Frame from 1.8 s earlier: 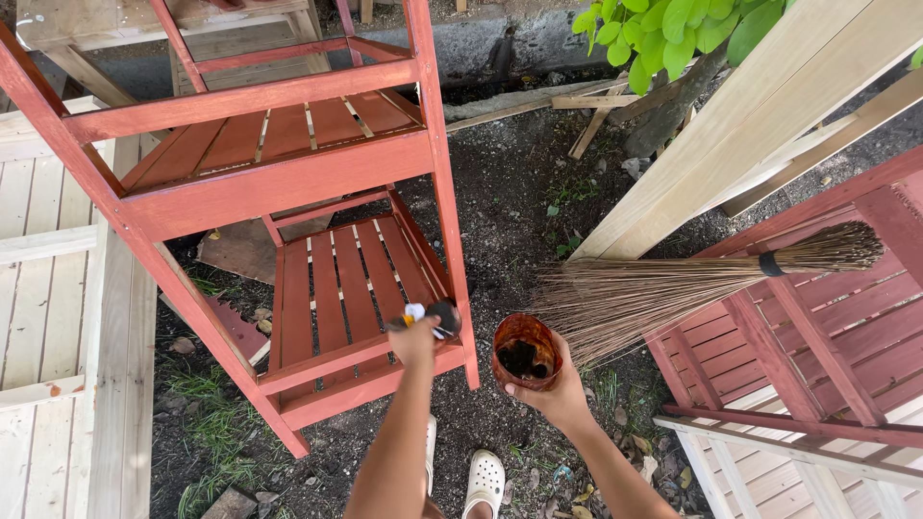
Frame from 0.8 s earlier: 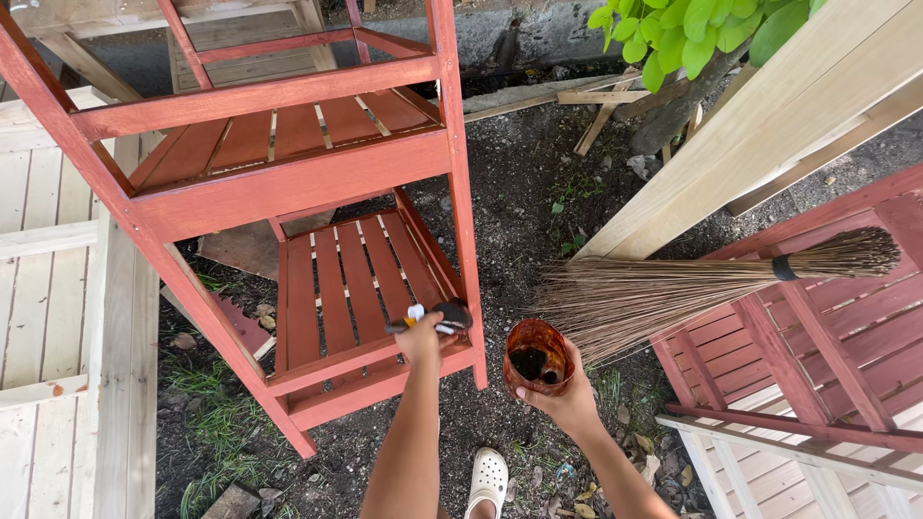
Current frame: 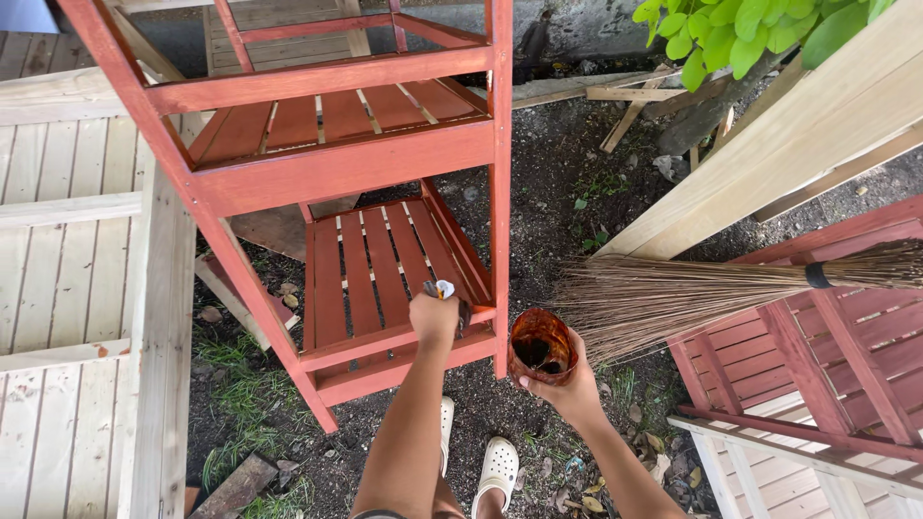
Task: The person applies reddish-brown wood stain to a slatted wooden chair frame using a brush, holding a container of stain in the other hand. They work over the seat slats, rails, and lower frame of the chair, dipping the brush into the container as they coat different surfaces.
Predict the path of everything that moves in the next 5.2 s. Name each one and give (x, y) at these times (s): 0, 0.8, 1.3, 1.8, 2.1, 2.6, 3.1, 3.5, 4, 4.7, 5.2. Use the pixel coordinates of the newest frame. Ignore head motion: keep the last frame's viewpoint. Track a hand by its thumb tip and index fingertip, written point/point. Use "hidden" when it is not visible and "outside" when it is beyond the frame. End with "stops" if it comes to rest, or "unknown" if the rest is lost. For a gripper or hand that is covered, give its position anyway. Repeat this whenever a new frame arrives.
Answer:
paintbrush with black and yellow handle: (446, 294) (338, 318) (406, 326) (334, 300) (393, 283) (437, 283) (433, 284) (421, 262) (364, 312) (326, 300) (290, 267)
cup of reddish-brown stain: (541, 347) (508, 340) (466, 321) (421, 310) (419, 297) (444, 300) (444, 299) (440, 288) (427, 267) (440, 269) (437, 278)
left hand: (451, 295)/(440, 297) (333, 323)/(329, 322) (402, 328)/(401, 314) (350, 303)/(336, 291) (394, 300)/(382, 275) (423, 298)/(431, 281) (426, 298)/(429, 276) (428, 277)/(411, 261) (358, 301)/(359, 299) (340, 307)/(339, 292) (316, 277)/(310, 273)
right hand: (521, 380)/(558, 327) (493, 375)/(522, 314) (457, 356)/(478, 292) (418, 347)/(421, 280) (414, 334)/(404, 263) (438, 335)/(412, 268) (441, 335)/(412, 266) (440, 324)/(412, 255) (433, 309)/(420, 235) (442, 309)/(438, 242) (442, 319)/(441, 250)

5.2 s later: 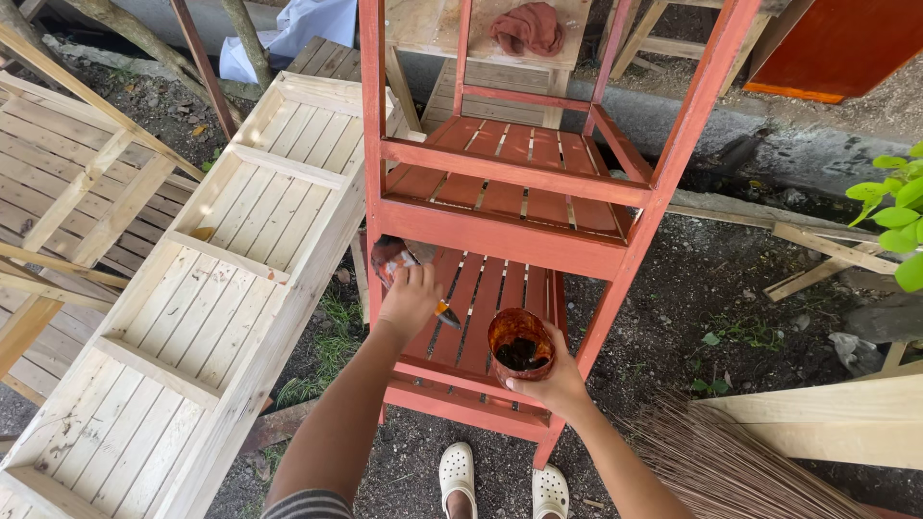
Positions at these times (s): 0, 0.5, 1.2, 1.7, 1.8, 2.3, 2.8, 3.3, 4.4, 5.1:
paintbrush with black and yellow handle: (411, 277) (416, 272) (404, 348) (417, 350) (419, 348) (419, 302) (396, 282) (423, 310) (402, 272) (398, 306)
cup of reddish-brown stain: (521, 346) (538, 355) (546, 372) (534, 378) (533, 378) (541, 346) (532, 343) (527, 350) (524, 356) (510, 366)
left hand: (426, 294)/(423, 289) (431, 291)/(428, 281) (420, 350)/(418, 348) (423, 340)/(420, 341) (425, 342)/(422, 343) (433, 305)/(430, 301) (414, 283)/(392, 259) (427, 341)/(437, 320) (411, 297)/(412, 278) (402, 333)/(407, 314)
right hand: (507, 384)/(537, 322) (525, 391)/(550, 331) (535, 409)/(556, 346) (528, 418)/(538, 351) (527, 418)/(539, 354) (529, 383)/(550, 320) (522, 379)/(543, 315) (515, 390)/(535, 327) (513, 395)/(539, 331) (500, 407)/(521, 340)

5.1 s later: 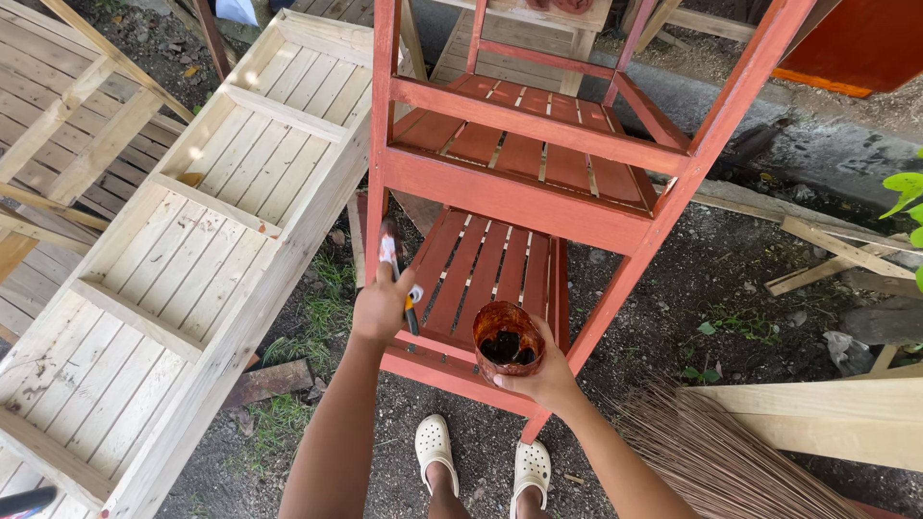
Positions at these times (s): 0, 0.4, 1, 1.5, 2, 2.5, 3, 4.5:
paintbrush with black and yellow handle: (395, 271) (404, 317) (422, 309) (405, 261) (409, 276) (412, 276) (408, 276) (407, 301)
cup of reddish-brown stain: (508, 340) (522, 340) (519, 345) (529, 340) (533, 357) (529, 364) (531, 368) (551, 406)
left hand: (397, 299)/(404, 280) (414, 334)/(416, 319) (419, 316)/(419, 305) (398, 271)/(400, 260) (401, 286)/(401, 284) (406, 282)/(414, 272) (407, 282)/(411, 277) (409, 300)/(405, 301)
right hand: (495, 381)/(521, 315) (509, 378)/(535, 312) (507, 384)/(533, 318) (514, 379)/(539, 315) (518, 395)/(546, 334) (512, 403)/(541, 342) (513, 406)/(546, 345) (524, 435)/(572, 390)

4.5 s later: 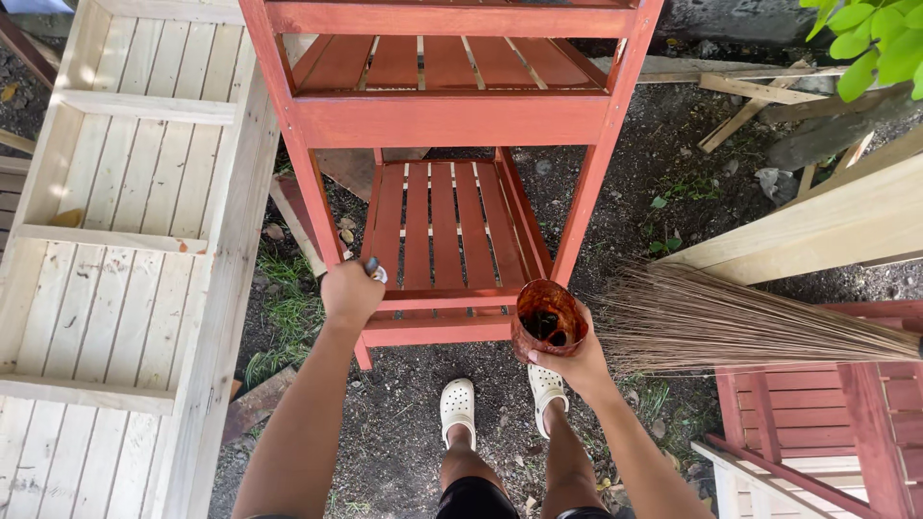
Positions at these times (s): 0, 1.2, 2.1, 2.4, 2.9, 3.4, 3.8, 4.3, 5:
paintbrush with black and yellow handle: (374, 271) (507, 285) (521, 289) (461, 290) (412, 276) (522, 280) (529, 218) (524, 195) (495, 258)
cup of reddish-brown stain: (548, 320) (577, 336) (582, 358) (584, 361) (576, 354) (616, 361) (609, 344) (611, 333) (593, 313)
left hand: (376, 269)/(372, 271) (504, 287)/(515, 279) (519, 287)/(533, 279) (462, 291)/(468, 285) (410, 282)/(414, 265) (538, 276)/(515, 262) (543, 219)/(534, 210) (538, 200)/(525, 193) (510, 253)/(499, 246)
right hand: (533, 356)/(562, 298) (555, 367)/(593, 318) (561, 390)/(598, 340) (561, 392)/(600, 345) (553, 385)/(591, 337) (591, 389)/(632, 343) (586, 374)/(623, 324) (586, 366)/(628, 315) (569, 347)/(614, 294)

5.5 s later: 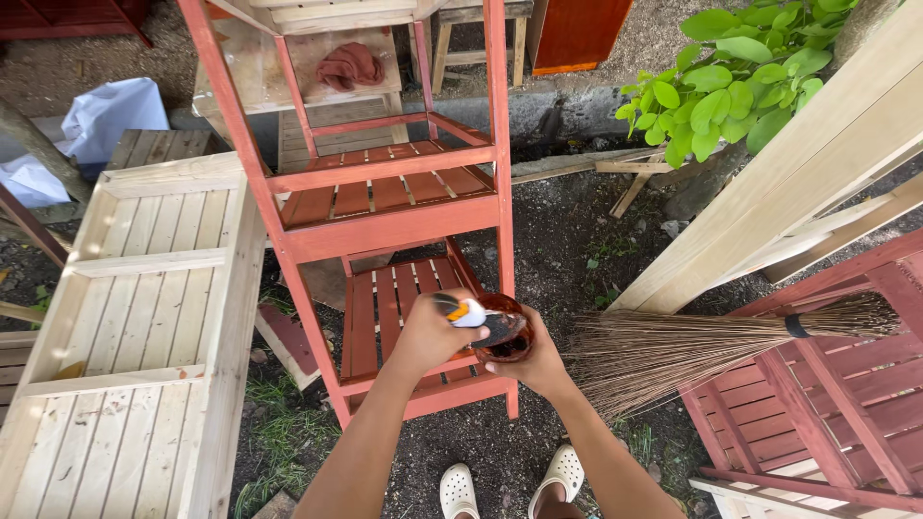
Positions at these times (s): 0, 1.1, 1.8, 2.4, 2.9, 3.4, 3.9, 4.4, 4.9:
paintbrush with black and yellow handle: (473, 316) (464, 326) (376, 308) (380, 317) (393, 253) (374, 229) (305, 244) (287, 241) (310, 230)
cup of reddish-brown stain: (503, 330) (475, 345) (456, 314) (475, 312) (533, 297) (547, 275) (524, 274) (519, 272) (535, 273)
left hand: (484, 334)/(476, 320) (453, 339)/(462, 318) (392, 315)/(378, 300) (401, 320)/(394, 300) (408, 255)/(394, 246) (387, 220)/(369, 218) (315, 235)/(301, 238) (296, 236)/(280, 236) (321, 225)/(307, 227)
right hand: (488, 366)/(507, 308) (449, 374)/(466, 301) (443, 352)/(469, 284) (456, 350)/(485, 288) (515, 328)/(551, 279) (532, 304)/(559, 254) (513, 303)/(533, 255) (509, 302)/(524, 250) (525, 302)/(539, 252)

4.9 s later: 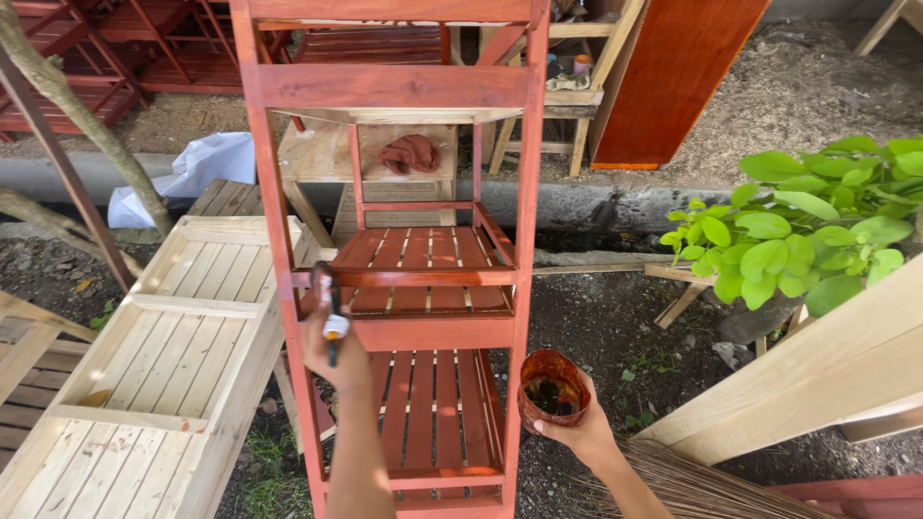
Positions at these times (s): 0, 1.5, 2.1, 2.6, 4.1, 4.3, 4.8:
paintbrush with black and yellow handle: (330, 311) (304, 396) (473, 370) (290, 378) (508, 353) (501, 359) (272, 384)
cup of reddish-brown stain: (552, 391) (523, 407) (557, 417) (528, 413) (583, 425) (594, 425) (576, 427)
left hand: (342, 307)/(328, 307) (316, 386)/(297, 383) (482, 374)/(473, 367) (297, 371)/(278, 369) (521, 356)/(510, 348) (510, 357)/(499, 353) (290, 369)/(272, 372)
right hand: (535, 423)/(561, 367) (508, 446)/(531, 384) (540, 452)/(568, 394) (512, 448)/(537, 388) (564, 459)/(596, 402) (575, 458)/(609, 402) (559, 461)/(585, 402)

